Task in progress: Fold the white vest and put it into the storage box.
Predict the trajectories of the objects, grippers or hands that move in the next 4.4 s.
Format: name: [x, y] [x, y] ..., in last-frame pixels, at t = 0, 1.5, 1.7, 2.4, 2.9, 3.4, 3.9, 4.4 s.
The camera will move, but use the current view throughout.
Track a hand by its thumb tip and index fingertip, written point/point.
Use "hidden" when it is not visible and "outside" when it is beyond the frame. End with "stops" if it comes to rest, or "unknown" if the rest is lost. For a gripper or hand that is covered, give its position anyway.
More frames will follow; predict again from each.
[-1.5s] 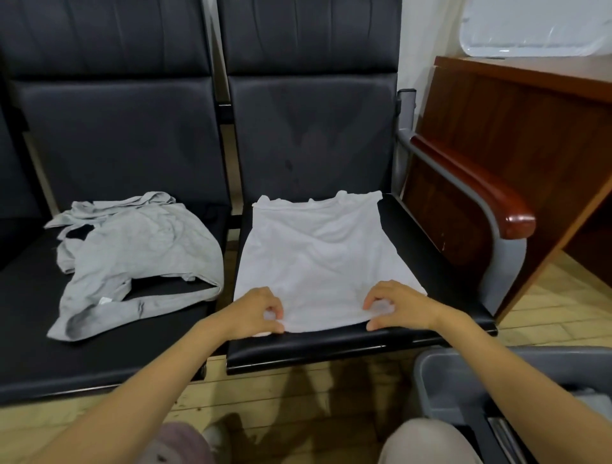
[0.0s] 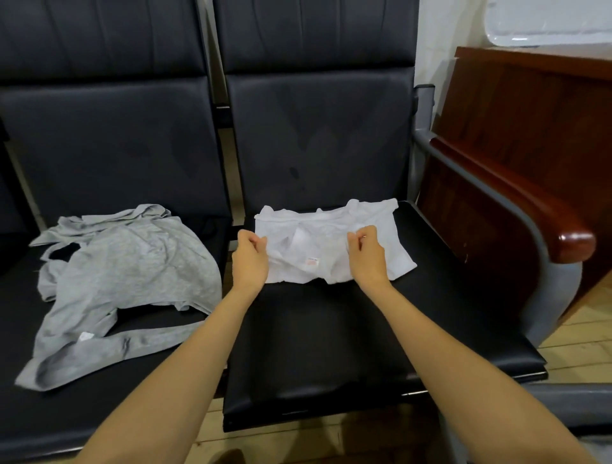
white vest: [320, 247] [336, 282] [332, 300] [331, 300] [345, 290] [337, 386] [326, 262] [333, 271]
left hand: [262, 237]/[258, 244] [294, 324]/[302, 298] [302, 395]/[311, 381] [294, 403]/[297, 399] [241, 205]/[258, 210] [265, 311]/[274, 315] [273, 168]/[277, 169] [297, 261]/[280, 253]
right hand: [353, 233]/[356, 242] [416, 291]/[408, 283] [399, 388]/[396, 384] [409, 408]/[406, 397] [501, 198]/[474, 199] [446, 281]/[436, 291] [378, 164]/[373, 167] [372, 246]/[375, 237]

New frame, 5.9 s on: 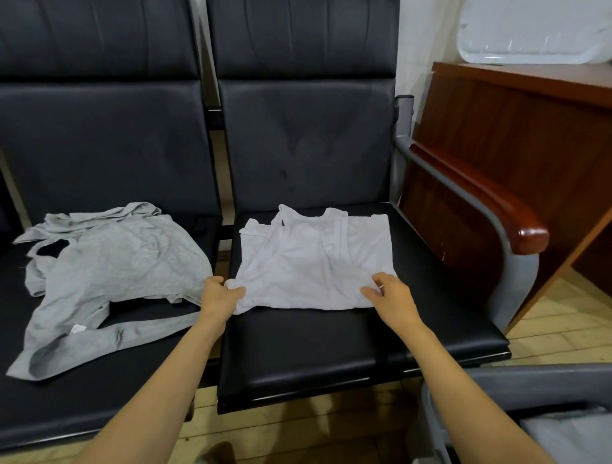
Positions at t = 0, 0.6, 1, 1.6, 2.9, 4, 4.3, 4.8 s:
white vest: [316, 263] [315, 262] [315, 263] [324, 264] [344, 246] [343, 264] [324, 187] [334, 268]
left hand: [244, 289]/[220, 278] [245, 295]/[222, 275] [251, 298]/[227, 275] [244, 277]/[244, 268] [170, 72]/[163, 35] [187, 116]/[183, 109] [226, 59]/[213, 49] [234, 261]/[226, 235]
right hand: [364, 287]/[370, 280] [370, 289]/[379, 295] [375, 287]/[382, 282] [406, 246]/[405, 239] [520, 41]/[489, 40] [505, 94]/[497, 89] [450, 88]/[451, 72] [447, 256]/[441, 244]

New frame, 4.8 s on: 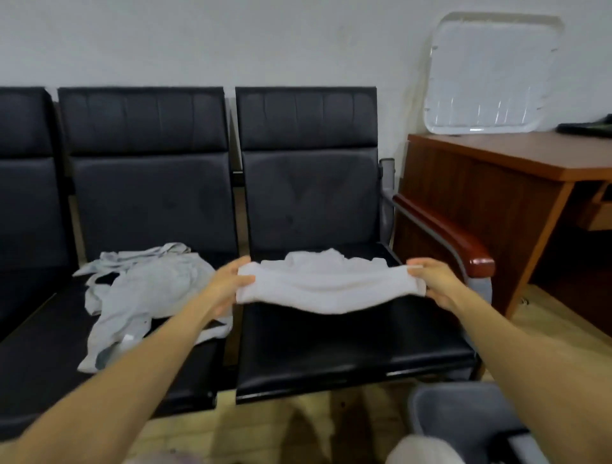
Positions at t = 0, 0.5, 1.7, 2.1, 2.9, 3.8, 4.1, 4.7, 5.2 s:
white vest: [327, 285] [331, 338] [320, 272] [323, 197] [325, 327] [331, 333] [335, 333] [329, 334] [318, 329]
left hand: [253, 279]/[247, 261] [245, 370]/[249, 352] [239, 161]/[236, 145] [235, 155]/[233, 137] [239, 360]/[239, 349] [308, 293]/[300, 282] [307, 292]/[298, 280] [302, 291]/[296, 279] [296, 302]/[292, 287]
right hand: [412, 275]/[409, 267] [418, 352]/[423, 352] [415, 164]/[412, 150] [417, 162]/[419, 152] [423, 351]/[423, 341] [374, 284]/[390, 280] [390, 272]/[387, 261] [355, 281]/[360, 271] [322, 284]/[330, 272]

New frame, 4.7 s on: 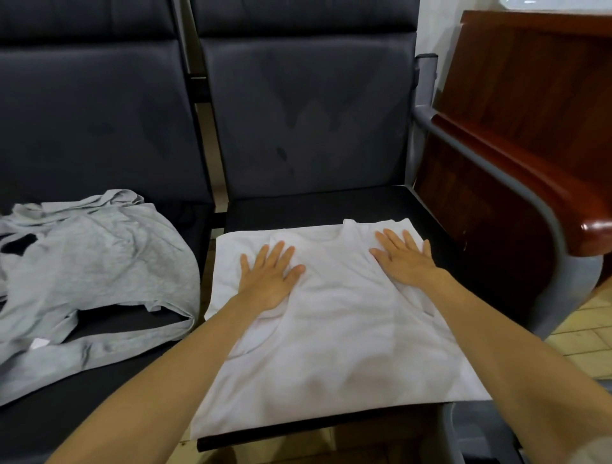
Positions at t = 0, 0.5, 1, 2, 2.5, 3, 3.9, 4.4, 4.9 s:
white vest: [337, 320] [316, 322] [330, 316] [321, 327] [359, 313] [365, 315] [317, 333] [322, 351] [337, 456]
left hand: [299, 264]/[291, 244] [289, 285]/[284, 260] [232, 369]/[213, 353] [316, 358]/[307, 349] [454, 378]/[451, 350] [464, 345]/[454, 342] [326, 379]/[332, 382] [282, 396]/[290, 381] [282, 309]/[296, 303]
right hand: [374, 248]/[380, 232] [327, 253]/[338, 233] [226, 280]/[227, 262] [296, 236]/[306, 225] [401, 253]/[401, 235] [401, 241]/[401, 225] [363, 351]/[360, 346] [408, 398]/[391, 373] [395, 296]/[392, 308]

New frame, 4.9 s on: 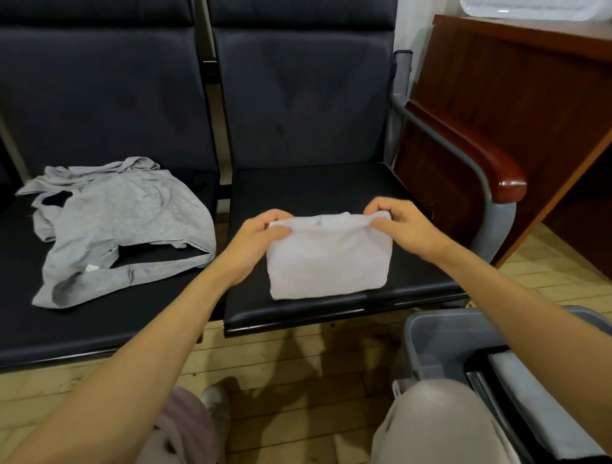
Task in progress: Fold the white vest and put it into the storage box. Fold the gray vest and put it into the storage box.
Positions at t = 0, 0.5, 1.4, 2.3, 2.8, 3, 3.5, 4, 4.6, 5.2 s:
white vest: [328, 256] [320, 261] [337, 269] [449, 423] [431, 430] [429, 421] [446, 412] stops
gray vest: [124, 215] [124, 215] [124, 215] [124, 215] [124, 215] [124, 215] [124, 215] [124, 215] [123, 217] [179, 196]
left hand: [288, 229]/[299, 224] [286, 235]/[263, 221] [319, 259]/[295, 253] [466, 383]/[479, 383] [445, 384]/[457, 385] [447, 378]/[449, 378] [310, 260]/[310, 241] [114, 253]/[105, 239] [63, 266]/[54, 273] [201, 198]/[196, 201]
right hand: [367, 220]/[364, 226] [356, 222]/[361, 217] [370, 257]/[373, 247] [490, 448]/[498, 437] [473, 461]/[475, 455] [479, 425]/[482, 411] [348, 273]/[343, 248] [174, 241]/[167, 222] [150, 217]/[152, 215] [253, 146]/[246, 147]

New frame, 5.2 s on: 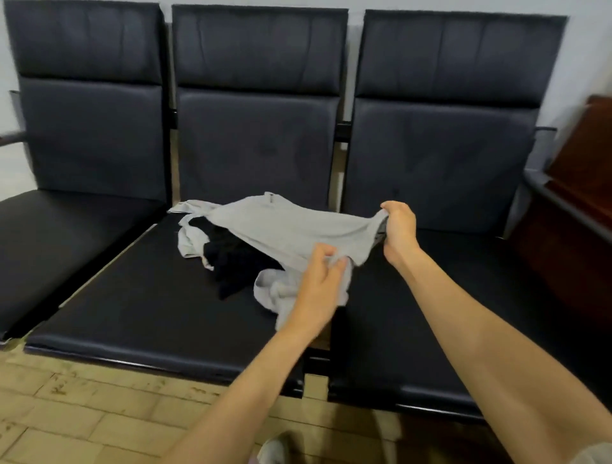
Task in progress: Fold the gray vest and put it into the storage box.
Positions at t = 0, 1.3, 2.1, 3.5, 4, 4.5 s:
gray vest: [296, 239] [336, 285] [382, 333] [425, 360] [446, 358] [470, 309]
left hand: [344, 256]/[342, 259] [291, 264]/[285, 264] [410, 329]/[405, 323] [402, 315]/[381, 292] [442, 305]/[438, 303] [464, 236]/[453, 235]
right hand: [384, 208]/[379, 208] [359, 229]/[353, 234] [446, 293]/[438, 287] [490, 300]/[486, 295] [493, 274]/[488, 276] [586, 184]/[579, 179]

